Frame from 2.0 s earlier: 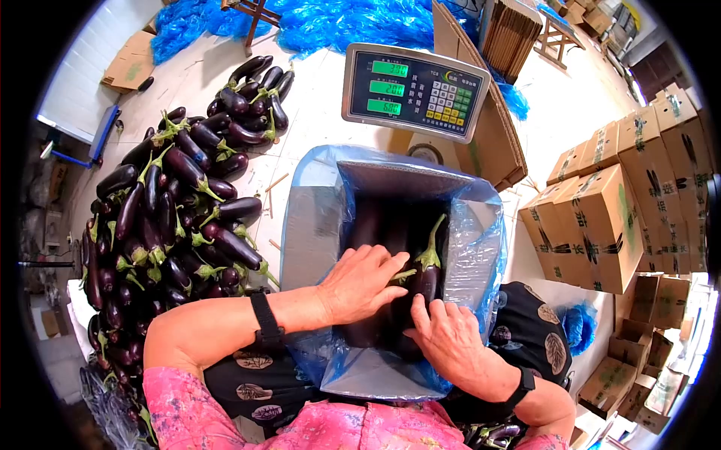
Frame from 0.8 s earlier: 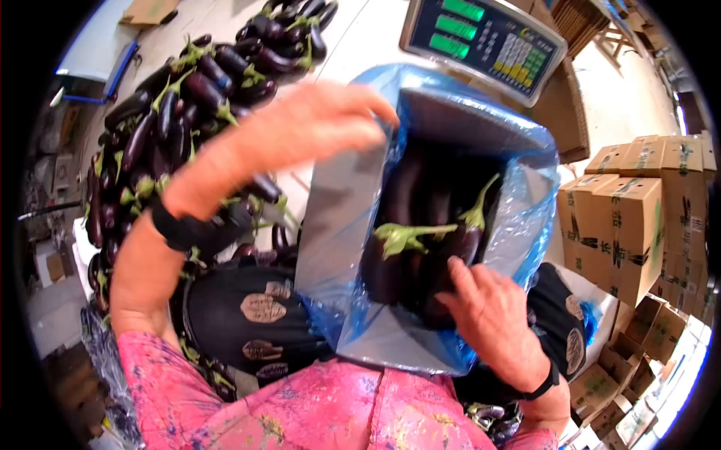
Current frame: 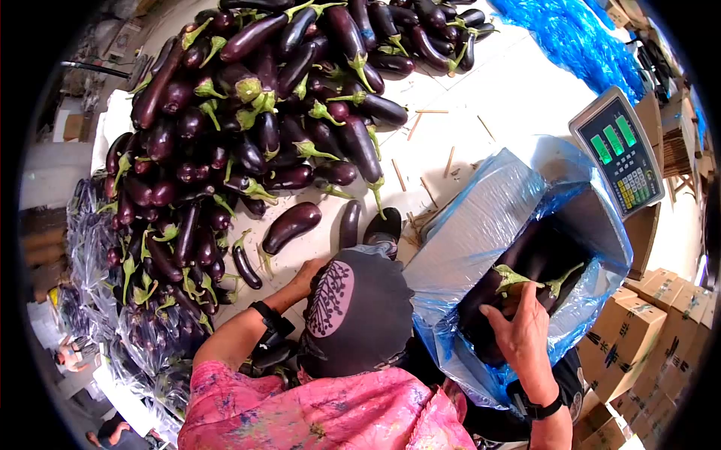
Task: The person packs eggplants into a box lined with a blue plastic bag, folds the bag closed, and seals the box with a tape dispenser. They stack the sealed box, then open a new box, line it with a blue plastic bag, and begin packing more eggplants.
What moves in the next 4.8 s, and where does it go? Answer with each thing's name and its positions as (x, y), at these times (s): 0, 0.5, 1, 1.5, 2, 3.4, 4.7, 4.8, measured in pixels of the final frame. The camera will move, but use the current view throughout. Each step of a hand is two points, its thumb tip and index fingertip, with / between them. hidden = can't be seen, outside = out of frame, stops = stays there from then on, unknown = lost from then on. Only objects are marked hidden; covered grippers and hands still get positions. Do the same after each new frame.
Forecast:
plump purple eggplant: (482, 306) (481, 307) (518, 329) (474, 192) hidden (316, 252) stops
large dark eggplant: (346, 34) (346, 34) (346, 34) (346, 34) (346, 34) (346, 34) (474, 221) (485, 238)
left hand: (337, 274)/(340, 263) (390, 225)/(396, 214) (468, 209)/(476, 190) (455, 246)/(483, 170) (321, 253)/(316, 238) (364, 77)/(371, 71) (601, 134)/(597, 150) (607, 215)/(589, 183)
right hand: (488, 313)/(515, 293) (491, 313)/(503, 276) (550, 339)/(559, 287) (594, 258)/(591, 234) (526, 283)/(537, 259) (526, 280)/(537, 250) (558, 315)/(543, 251) (539, 314)/(546, 267)

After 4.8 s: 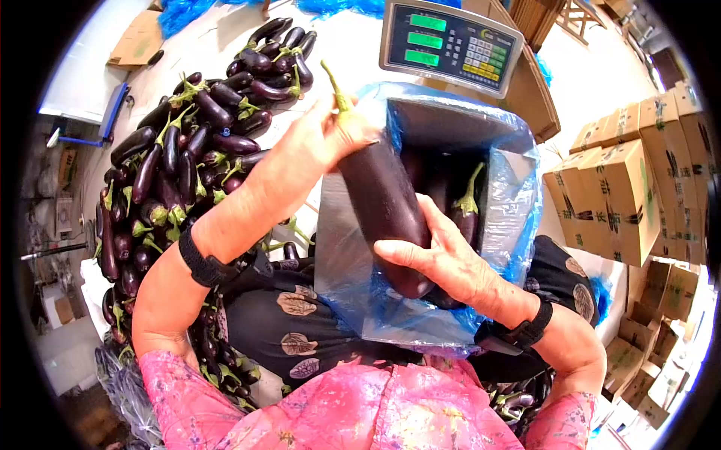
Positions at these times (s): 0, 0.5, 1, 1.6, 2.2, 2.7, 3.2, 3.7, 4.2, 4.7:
large dark eggplant: (383, 208) (358, 158) (258, 385) hidden hidden hidden hidden hidden hidden hidden
large long-stemmed eggplant: (265, 204) (265, 204) (265, 204) (265, 204) (265, 204) (265, 204) (256, 198) (288, 198) (415, 254) (417, 262)
slender purple eggplant: (253, 234) (253, 234) (253, 234) (253, 234) (254, 233) (275, 255) (275, 240) stops
left hand: (369, 119)/(364, 106) (267, 143)/(269, 91) (222, 388)/(206, 370) (290, 364)/(280, 357) (262, 245)/(244, 223) (273, 271)/(272, 240) (282, 207)/(285, 198) (236, 137)/(266, 115) (433, 213)/(422, 189) (440, 231)/(420, 203)
right hand: (380, 248)/(391, 201) (405, 301)/(389, 247) (406, 299)/(394, 279) (414, 293)/(405, 274) (418, 278)/(409, 258) (421, 265)/(413, 246) (427, 260)/(417, 241) (431, 263)/(427, 239) (423, 297)/(428, 249) (447, 278)/(445, 246)

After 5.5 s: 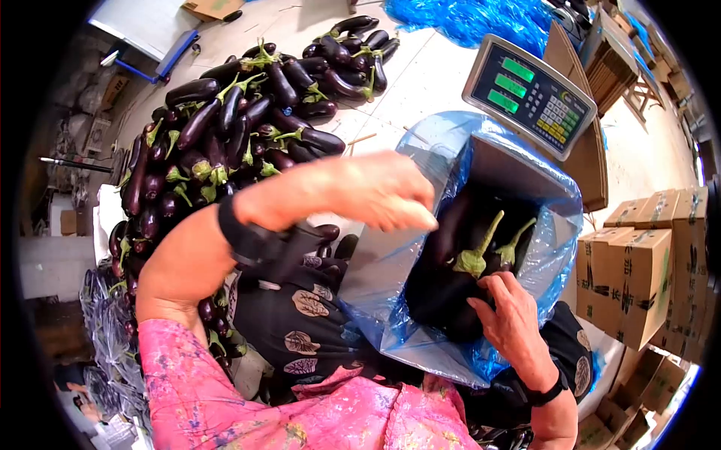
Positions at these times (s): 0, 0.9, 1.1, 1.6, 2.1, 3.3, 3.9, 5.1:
large long-stemmed eggplant: (439, 290) (438, 286) (437, 288) (440, 291) (446, 286) (494, 292) (450, 294) (431, 293)
short dark eggplant: (321, 141) (321, 141) (321, 141) (321, 141) (328, 149) (427, 298) (420, 294) (419, 290)
left hand: (430, 227)/(416, 221) (318, 205)/(319, 201) (318, 182)/(318, 178) (302, 142)/(298, 117) (307, 155)/(317, 134) (435, 287)/(467, 285) (437, 272)/(451, 276) (446, 258)/(468, 242)
right hand: (475, 303)/(484, 285) (467, 282)/(491, 249) (463, 282)/(488, 250) (459, 274)/(476, 246) (469, 243)/(479, 222) (534, 257)/(539, 245) (476, 245)/(490, 241) (455, 276)/(487, 232)

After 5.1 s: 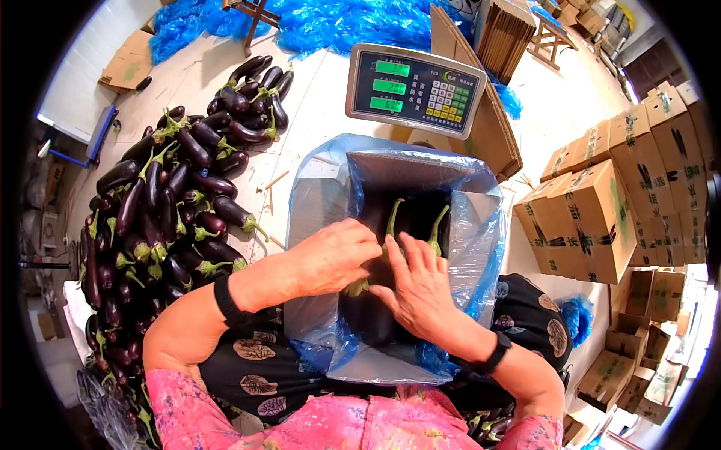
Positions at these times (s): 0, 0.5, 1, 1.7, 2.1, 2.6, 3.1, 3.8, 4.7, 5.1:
blue plastic liner bag: (397, 259) (397, 259) (397, 256) (405, 283) (392, 283) (398, 290) (406, 294) (419, 290) (398, 275) (391, 277)
left hand: (362, 274)/(378, 253) (321, 178)/(329, 157) (340, 151)/(348, 147) (322, 331)/(330, 323) (304, 301)/(304, 273) (319, 318)/(308, 275) (312, 300)/(321, 283) (353, 280)/(365, 272) (345, 284)/(360, 278) (416, 271)/(419, 267)
right hand: (379, 287)/(394, 237) (489, 207)/(502, 190) (476, 179)/(471, 181) (519, 256)/(518, 255) (475, 306)/(484, 271) (446, 385)/(448, 349) (467, 333)/(451, 318) (448, 321)/(445, 294) (429, 252)/(423, 251) (387, 214)/(395, 198)

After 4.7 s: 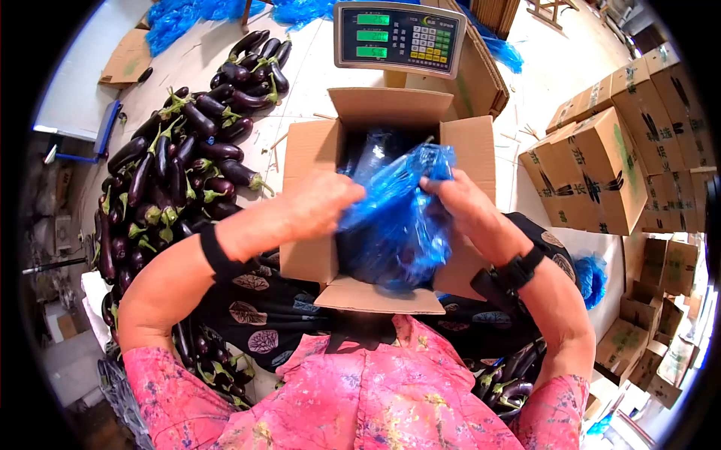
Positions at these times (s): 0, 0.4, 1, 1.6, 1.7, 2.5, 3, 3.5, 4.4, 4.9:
blue plastic liner bag: (397, 214) (388, 218) (379, 215) (383, 215) (381, 214) (380, 210) (380, 232) (381, 232) (393, 210) (393, 210)
left hand: (336, 211)/(351, 205) (410, 202)/(413, 199) (380, 151)/(383, 140) (366, 175)/(371, 168) (383, 155)/(385, 154) (371, 133)/(385, 119) (377, 183)/(385, 163) (391, 212)/(401, 183) (392, 243)/(402, 182) (383, 255)/(399, 182)
right hand: (419, 178)/(413, 177) (376, 144)/(386, 133) (382, 204)/(392, 191) (383, 180)/(389, 183) (386, 183)/(392, 185) (376, 185)/(391, 164) (409, 214)/(407, 188) (400, 234)/(400, 211) (407, 269)/(418, 223) (379, 304)/(429, 223)

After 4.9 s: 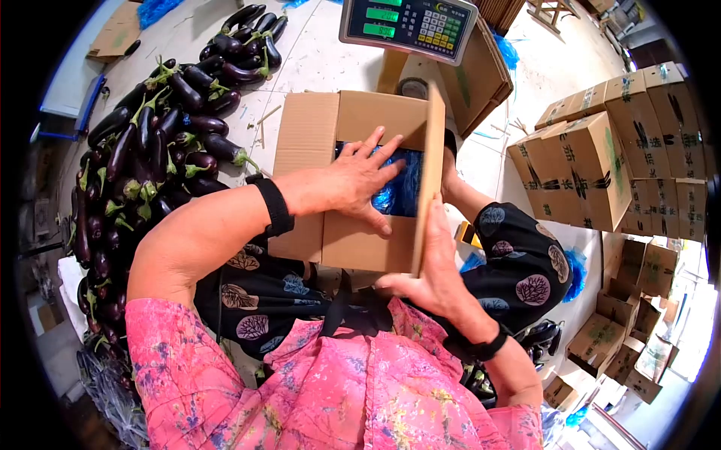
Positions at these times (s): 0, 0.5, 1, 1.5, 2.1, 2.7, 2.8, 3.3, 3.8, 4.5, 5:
cardboard box: (374, 182) (358, 165) (379, 163) (382, 164) (383, 163) (381, 163) (377, 164) (369, 164) (378, 162) (383, 161) (383, 161)
yellow tape dispenser: (469, 235) (469, 235) (469, 235) (469, 235) (469, 235) (469, 235) (469, 235) (483, 244) (517, 160) (409, 104) (385, 135)
left hand: (380, 234)/(399, 161) (313, 114)/(311, 99) (396, 108)/(386, 59) (396, 120)/(407, 85) (396, 118)/(405, 85) (401, 103)/(403, 74) (401, 101)/(404, 73) (400, 98)/(406, 75) (408, 96)/(412, 64) (375, 75)/(375, 95) (264, 126)/(268, 139)
right hand: (379, 284)/(434, 201) (377, 253)/(389, 187) (374, 249)/(384, 180) (375, 246)/(389, 177) (358, 249)/(384, 182) (532, 193)/(539, 175) (500, 226)/(512, 206) (476, 249)/(482, 233) (494, 182)/(516, 150) (416, 142)/(424, 92) (418, 159)/(415, 121)

